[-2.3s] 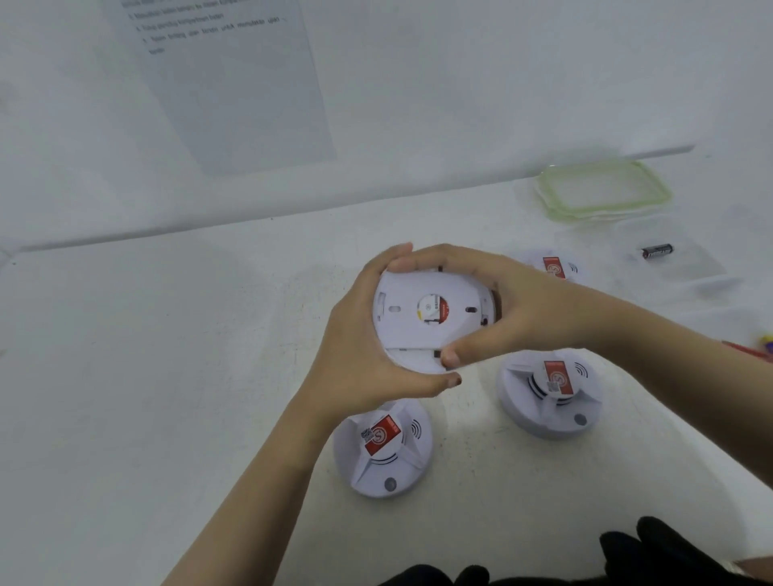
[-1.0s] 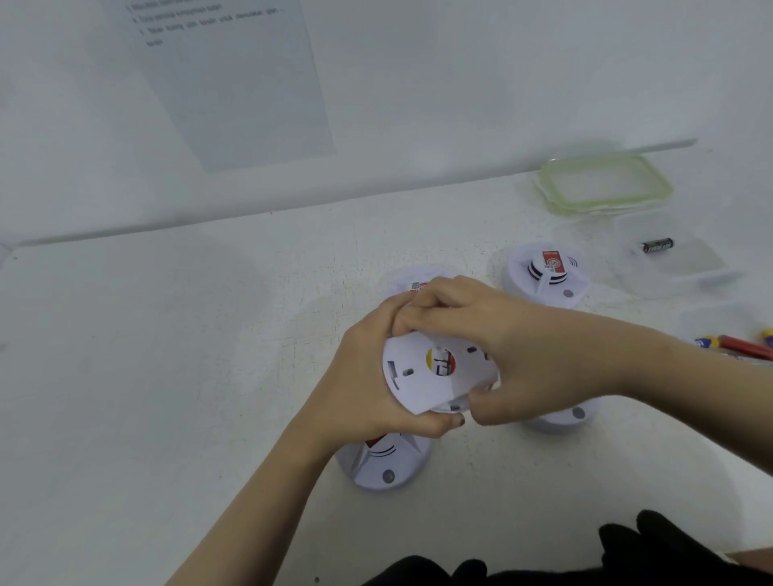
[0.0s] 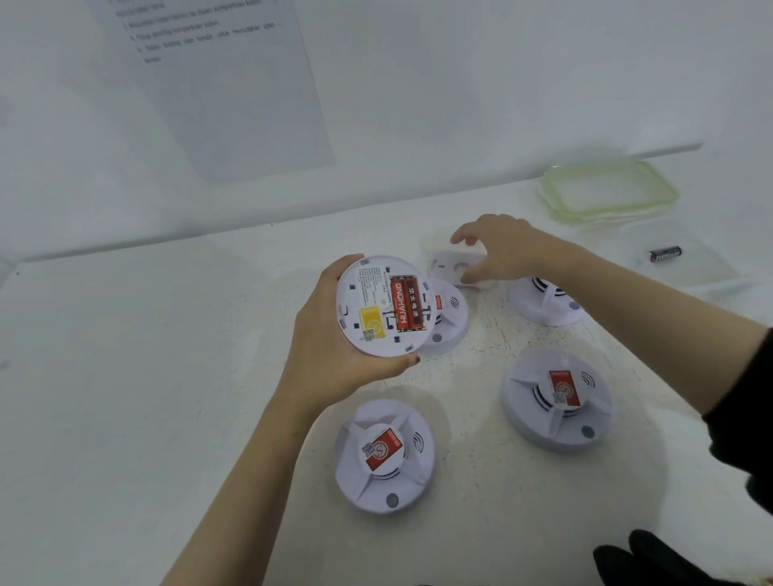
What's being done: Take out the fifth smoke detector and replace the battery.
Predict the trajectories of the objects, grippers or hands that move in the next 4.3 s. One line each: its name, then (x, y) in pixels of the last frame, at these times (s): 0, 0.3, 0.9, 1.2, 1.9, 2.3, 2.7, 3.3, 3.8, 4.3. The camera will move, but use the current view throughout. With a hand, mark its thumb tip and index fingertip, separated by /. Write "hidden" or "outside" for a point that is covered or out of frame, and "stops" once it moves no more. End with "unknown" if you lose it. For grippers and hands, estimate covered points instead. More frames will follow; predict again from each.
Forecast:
white round smoke detector: (386, 306) (409, 296) (525, 283) (615, 280) (756, 283) (754, 297) outside outside outside (697, 273)
white detector mounting plate: (459, 267) hidden hidden hidden (483, 268) stops
dark red AA battery: (413, 302) (434, 290) (525, 277) (587, 279) (697, 276) (757, 377) (764, 401) stops
bright red AA battery: (400, 303) (420, 293) (520, 281) (594, 281) (709, 284) (705, 298) (736, 313) (725, 313) (731, 302) outside
left hand: (419, 364)/(372, 266) (442, 349)/(395, 251) (559, 342)/(513, 230) (658, 339)/(604, 220) outside/(758, 217) outside/(736, 239) outside outside outside/(763, 237) (753, 331)/(662, 225)
right hand: (459, 273)/(449, 237) (444, 265)/(429, 231) (547, 292)/(548, 256) (617, 285)/(627, 251) (762, 284)/(767, 241) outside outside/(771, 266) outside/(753, 288) outside outside/(732, 265)

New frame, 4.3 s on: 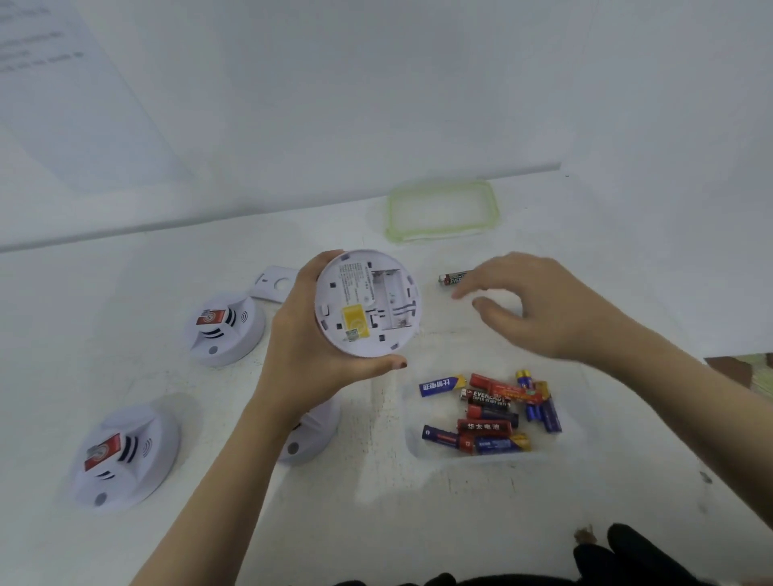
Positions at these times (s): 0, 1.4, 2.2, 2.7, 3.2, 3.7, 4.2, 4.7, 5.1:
white round smoke detector: (368, 303) (402, 287) (387, 264) (386, 270) (382, 270) (366, 273) (326, 309) (214, 331) (154, 345)
black Eveready AA battery: (453, 279) (434, 282) (416, 258) (412, 267) (408, 267) (395, 254) (364, 292) (258, 311) (205, 329)
black Eveready AA battery: (505, 314) (505, 314) (505, 314) (499, 295) (457, 261) (388, 281) (348, 301) (245, 318) (182, 335)
left hand: (406, 361)/(352, 256) (439, 322)/(392, 234) (425, 293)/(362, 221) (419, 302)/(366, 227) (418, 302)/(361, 227) (408, 302)/(350, 227) (368, 351)/(299, 253) (257, 393)/(187, 269) (175, 409)/(137, 300)
right hand: (473, 298)/(448, 295) (433, 256)/(425, 244) (457, 240)/(436, 210) (482, 282)/(480, 286) (452, 253)/(446, 244) (397, 295)/(401, 294) (352, 334)/(333, 239) (243, 361)/(222, 261) (208, 290)/(197, 272)

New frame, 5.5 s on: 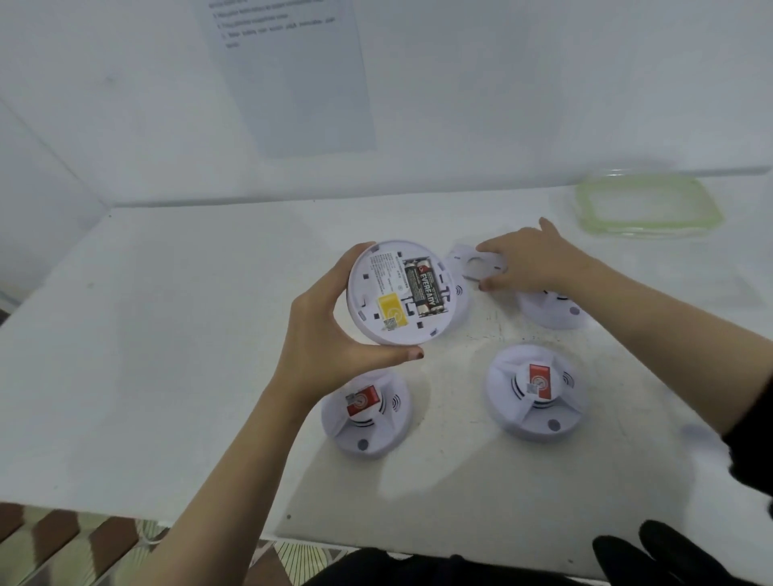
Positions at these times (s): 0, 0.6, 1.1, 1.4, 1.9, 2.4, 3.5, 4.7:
white round smoke detector: (402, 294) (361, 289) (359, 286) (365, 291) (363, 285) (366, 293) (370, 305) (380, 294)
white detector mounting plate: (476, 263) (392, 248) (364, 287) (372, 290) (369, 282) (374, 289) (380, 301) hidden
black Eveready AA battery: (431, 285) (394, 294) hidden hidden hidden hidden hidden hidden
black Eveready AA battery: (417, 288) (369, 292) hidden hidden hidden hidden hidden hidden
left hand: (422, 350)/(383, 247) (373, 347)/(349, 246) (366, 344)/(344, 244) (374, 349)/(351, 245) (377, 344)/(354, 240) (379, 347)/(356, 248) (387, 355)/(364, 261) (381, 346)/(351, 261)
right hand: (479, 280)/(479, 251) (403, 287)/(393, 226) (383, 315)/(361, 252) (392, 312)/(359, 254) (358, 308)/(351, 248) (362, 315)/(361, 253) (361, 326)/(365, 268) (389, 334)/(385, 239)

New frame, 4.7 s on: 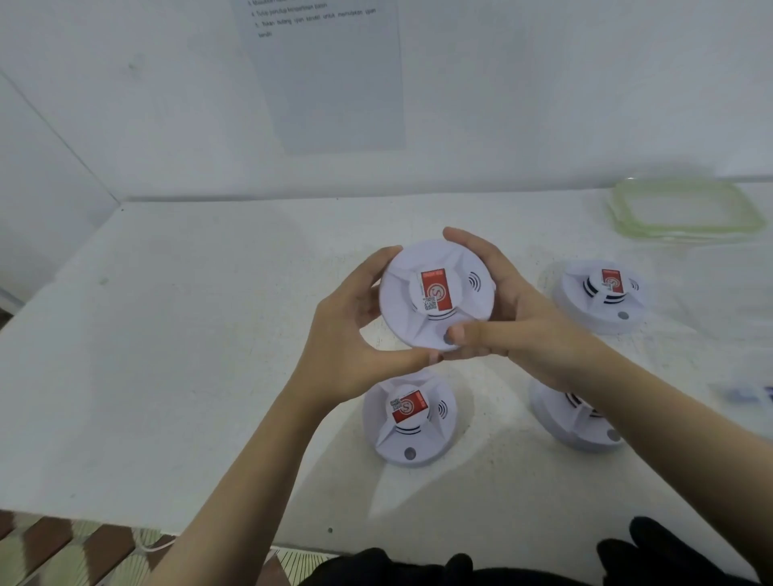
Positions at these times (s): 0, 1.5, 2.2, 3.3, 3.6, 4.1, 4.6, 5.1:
white round smoke detector: (437, 295) (442, 317) (433, 318) (426, 317) (419, 315) (412, 309) (403, 305) (377, 293)
left hand: (437, 350)/(402, 259) (434, 378)/(409, 273) (425, 379)/(404, 274) (421, 373)/(398, 272) (417, 369)/(392, 269) (413, 365)/(381, 272) (405, 358)/(374, 268) (377, 346)/(350, 262)
right hand: (450, 337)/(444, 236) (451, 362)/(448, 266) (462, 352)/(446, 267) (459, 347)/(439, 267) (454, 343)/(435, 266) (444, 338)/(427, 268) (434, 332)/(422, 267) (406, 311)/(397, 260)

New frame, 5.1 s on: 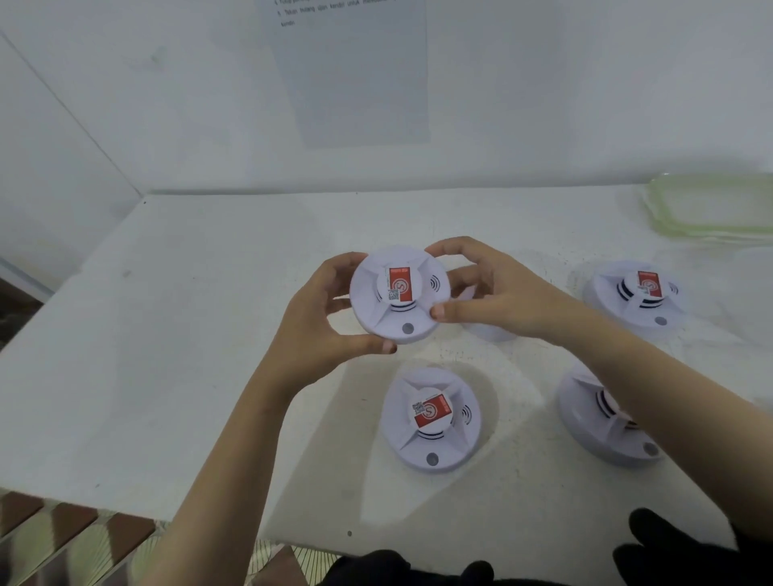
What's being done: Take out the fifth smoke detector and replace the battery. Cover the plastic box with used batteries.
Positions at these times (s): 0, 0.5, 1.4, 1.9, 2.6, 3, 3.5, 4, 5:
white round smoke detector: (400, 292) (378, 303) stops
clear green-rimmed plastic lid: (720, 204) (720, 204) (720, 204) (735, 207) outside outside outside outside outside
clear plastic box: outside outside outside outside outside outside outside outside (765, 277)
left hand: (400, 348)/(373, 260) (376, 336)/(364, 278) (637, 216)/(669, 191) (655, 208)/(668, 203) (762, 238)/(739, 241) outside/(748, 258) outside outside outside
right hand: (431, 313)/(421, 259) (397, 311)/(399, 276) outside outside outside outside outside outside outside

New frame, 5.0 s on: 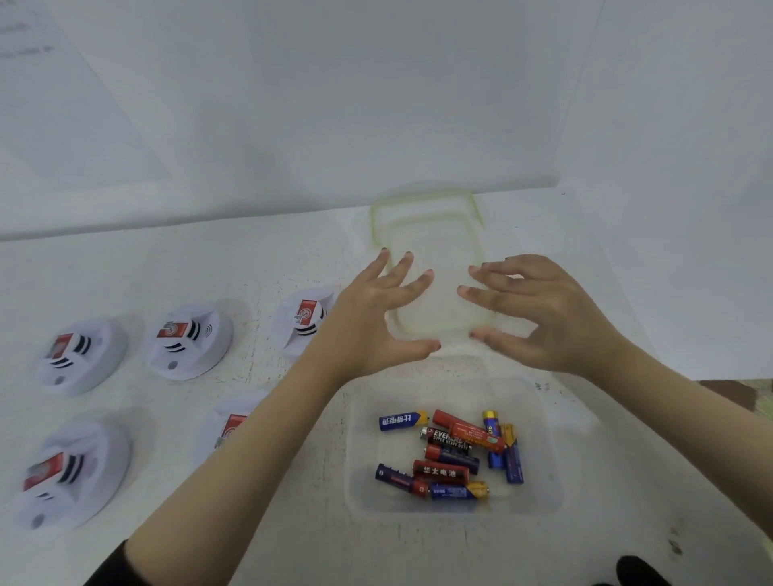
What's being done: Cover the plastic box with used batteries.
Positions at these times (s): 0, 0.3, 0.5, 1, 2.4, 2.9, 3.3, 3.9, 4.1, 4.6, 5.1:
clear green-rimmed plastic lid: (437, 275) (435, 289) (440, 284) (440, 282) (438, 280) (454, 292) stops
clear green-rimmed plastic lid: (425, 216) (425, 216) (425, 216) (425, 216) (425, 216) (425, 216) (425, 216) (423, 184) (441, 189) (456, 329) (446, 473)
clear plastic box: (437, 289) (435, 300) (439, 296) (439, 295) (437, 291) (454, 303) stops
left hand: (439, 342)/(434, 266) (354, 306)/(419, 263) (448, 340)/(427, 265) (435, 323)/(422, 270) (406, 251)/(407, 231) (396, 281)/(383, 270) (358, 231)/(353, 218) (352, 221)/(366, 192) (354, 191)/(361, 176) (360, 318)/(367, 303) (358, 433)/(357, 423)
right hand: (467, 319)/(462, 284) (491, 313)/(462, 264) (482, 316)/(471, 267) (477, 307)/(473, 271) (491, 318)/(475, 288) (507, 279)/(487, 261) (484, 207)/(492, 210) (506, 188)/(501, 172) (525, 147)/(523, 152) (556, 306)/(540, 294) (539, 444)/(518, 422)

